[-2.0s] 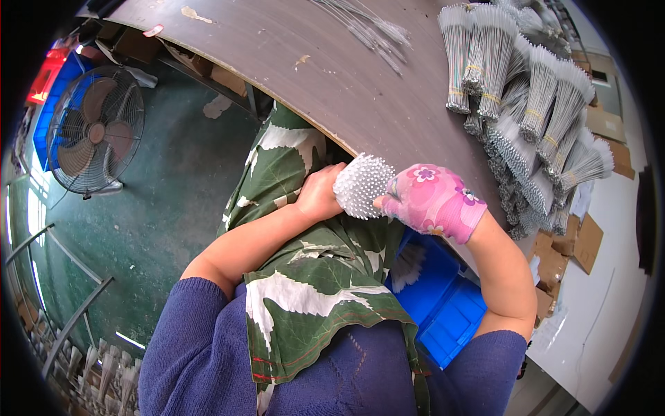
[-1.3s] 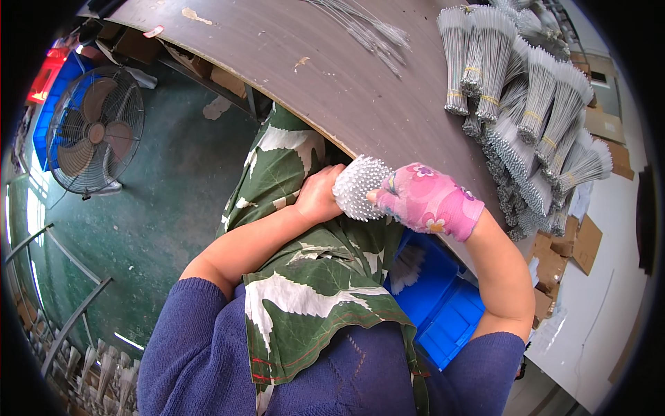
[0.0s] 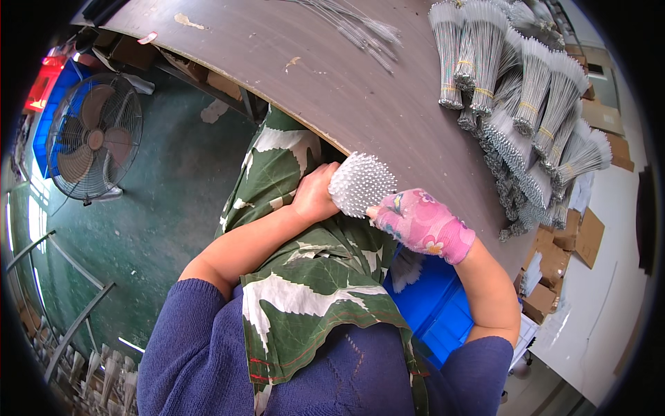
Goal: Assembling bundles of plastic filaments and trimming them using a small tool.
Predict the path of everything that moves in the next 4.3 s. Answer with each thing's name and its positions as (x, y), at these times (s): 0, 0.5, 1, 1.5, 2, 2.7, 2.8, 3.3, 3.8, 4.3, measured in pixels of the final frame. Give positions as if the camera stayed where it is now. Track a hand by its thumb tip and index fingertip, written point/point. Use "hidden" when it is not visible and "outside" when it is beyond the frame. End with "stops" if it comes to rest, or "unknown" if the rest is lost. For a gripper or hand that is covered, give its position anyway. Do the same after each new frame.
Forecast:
bundle of white-tipped wire brushes: (362, 186) (362, 186) (357, 186) (357, 183) (360, 185) (367, 183) (366, 182) (364, 179) (371, 187) (348, 185)
small thread snips: hidden hidden (421, 203) (386, 226) (390, 229) (394, 223) (394, 223) (421, 216) (401, 215) (377, 215)
left hand: (350, 193)/(342, 176) (351, 193)/(341, 176) (349, 194)/(344, 175) (346, 195)/(347, 186) (352, 206)/(352, 188) (365, 210)/(361, 193) (365, 210)/(361, 193) (362, 207)/(357, 192) (358, 220)/(365, 193) (350, 199)/(356, 182)
right hand: (374, 211)/(383, 222) (372, 214)/(382, 223) (430, 194)/(413, 215) (393, 224)/(389, 234) (402, 226)/(387, 231) (377, 216)/(385, 208) (378, 215)/(385, 207) (408, 207)/(419, 201) (370, 220)/(395, 179) (344, 215)/(379, 182)

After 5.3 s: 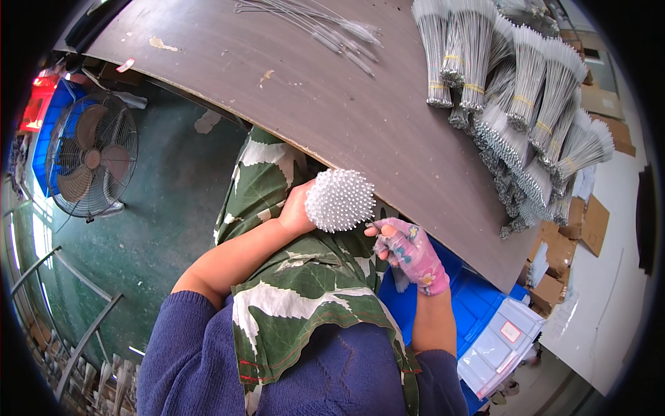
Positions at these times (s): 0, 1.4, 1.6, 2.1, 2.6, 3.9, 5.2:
bundle of white-tipped wire brushes: (340, 201) (342, 198) (342, 198) (344, 197) (345, 196) (363, 194) (338, 191)
small thread snips: (379, 231) (394, 219) (394, 218) (397, 217) (401, 213) (420, 211) (425, 166)
left hand: (335, 204)/(337, 185) (337, 205)/(337, 188) (338, 205)/(338, 186) (340, 208)/(340, 187) (342, 210)/(341, 183) (356, 237)/(365, 194) (348, 226)/(352, 180)
right hand: (385, 226)/(371, 234) (385, 221)/(377, 219) (385, 223)/(377, 220) (382, 224)/(378, 214) (375, 227)/(386, 191) (392, 217)/(418, 171) (386, 173)/(396, 153)

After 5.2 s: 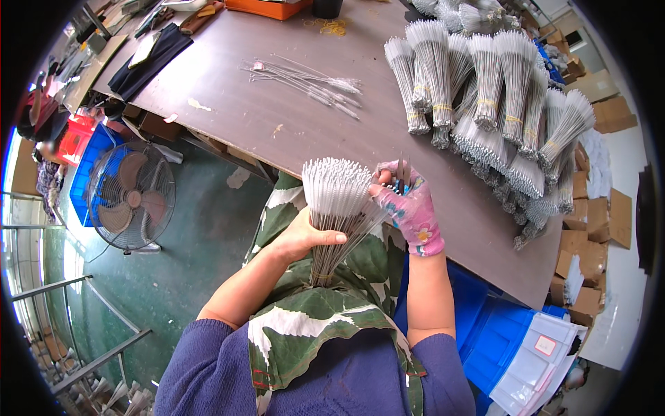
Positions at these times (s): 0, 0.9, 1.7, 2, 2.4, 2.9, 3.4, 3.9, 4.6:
bundle of white-tipped wire brushes: (337, 211) (306, 219) (234, 193) (224, 200) (225, 184) (233, 183) (228, 191) (234, 183) (250, 170)
small thread snips: (402, 179) (369, 186) (304, 128) (264, 144) (291, 127) (276, 136) (295, 133) (290, 138) (316, 112)
left hand: (345, 236)/(350, 204) (319, 239)/(319, 210) (260, 196)/(238, 174) (259, 202)/(236, 179) (248, 190)/(232, 176) (263, 188)/(243, 167) (252, 199)/(233, 175) (261, 193)/(243, 166) (276, 169)/(264, 155)
right hand: (371, 190)/(377, 173) (342, 198)/(346, 176) (281, 154)/(274, 129) (243, 170)/(238, 149) (277, 147)/(264, 134) (263, 150)/(241, 128) (288, 148)/(262, 126) (283, 160)/(261, 138) (304, 133)/(314, 122)

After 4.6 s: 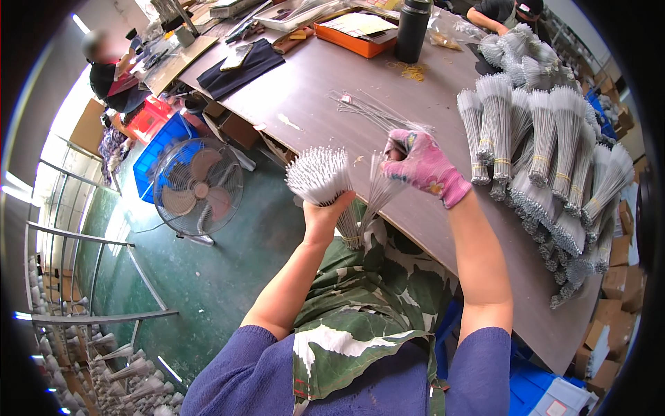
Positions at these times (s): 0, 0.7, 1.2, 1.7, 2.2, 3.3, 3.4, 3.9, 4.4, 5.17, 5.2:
bundle of white-tipped wire brushes: (330, 189) (333, 190) (328, 194) (323, 196) (333, 196) (382, 162) (382, 158) (357, 153) (327, 155) (281, 169) (281, 169)
small thread snips: (397, 150) (391, 156) (387, 160) (377, 164) (391, 165) hidden hidden hidden hidden (360, 98) (361, 97)
left hand: (353, 194)/(343, 179) (356, 199)/(345, 180) (345, 204)/(340, 183) (335, 208)/(332, 183) (343, 204)/(340, 181) (388, 171)/(382, 146) (386, 168)/(381, 145) (356, 162)/(351, 142) (318, 170)/(311, 162) (261, 162)/(275, 155) (263, 162)/(278, 155)
right hand: (384, 167)/(394, 159) (354, 166)/(357, 161) (383, 174)/(364, 157) (372, 174)/(359, 150) (381, 177)/(364, 148) (436, 163)/(437, 129) (390, 180)/(393, 153) (369, 181)/(374, 162) (349, 179)/(352, 165) (337, 119)/(317, 104) (337, 116)/(321, 103)

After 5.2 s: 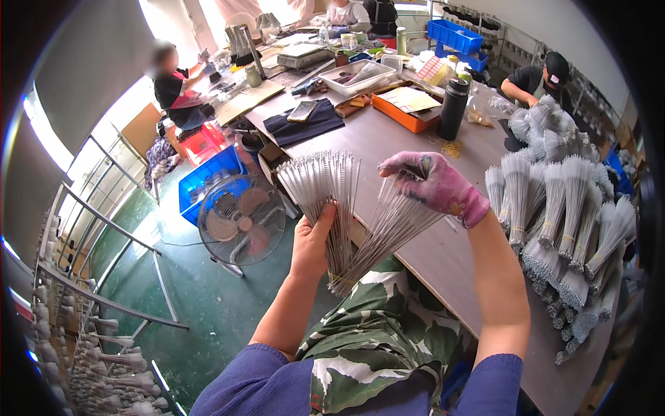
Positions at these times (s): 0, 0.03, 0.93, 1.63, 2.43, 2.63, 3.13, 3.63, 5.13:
small thread snips: (412, 173) (412, 172) (390, 167) (396, 169) (385, 155) (401, 162) (387, 164) (389, 159) hidden
left hand: (329, 208)/(339, 205) (331, 208)/(341, 206) (346, 212)/(340, 203) (335, 205)/(335, 199) (347, 210)/(344, 202) (334, 200)/(329, 194) (336, 202)/(335, 196) (324, 202)/(322, 197) (330, 203)/(338, 197)
right hand: (394, 186)/(381, 172) (395, 184)/(384, 172) (374, 183)/(364, 160) (380, 180)/(376, 166) (369, 170)/(368, 154) (380, 175)/(379, 162) (370, 180)/(367, 151) (370, 170)/(377, 156) (376, 172)/(368, 160)

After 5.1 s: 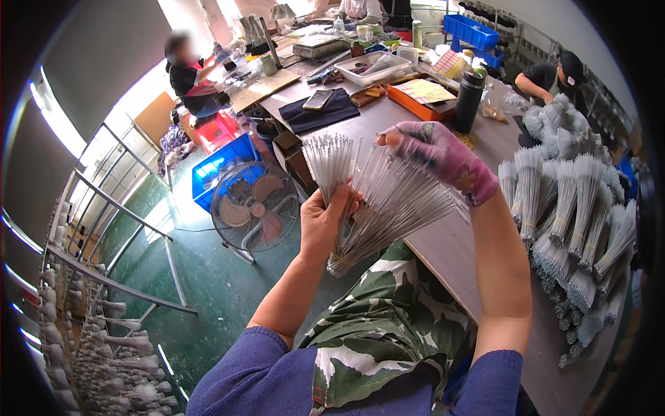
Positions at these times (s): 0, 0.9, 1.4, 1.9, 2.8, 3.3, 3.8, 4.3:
bundle of white-tipped wire brushes: (366, 200) (378, 209) (370, 227) (316, 180) (318, 181) (307, 177) (313, 180) (306, 180)
small thread snips: hidden (401, 150) (410, 178) (416, 190) (393, 194) (419, 175) (424, 160) (412, 148)
left hand: (342, 187)/(349, 182) (349, 187)/(368, 189) (367, 247)/(382, 244) (336, 225)/(351, 207) (346, 218)/(340, 205) (329, 215)/(325, 207) (330, 215)/(325, 209) (322, 216)/(316, 205)
right hand: (386, 156)/(379, 145) (380, 164)/(384, 154) (381, 204)/(374, 171) (413, 166)/(403, 154) (362, 186)/(362, 178) (398, 154)/(403, 150) (399, 157)/(395, 139) (393, 158)/(398, 146)

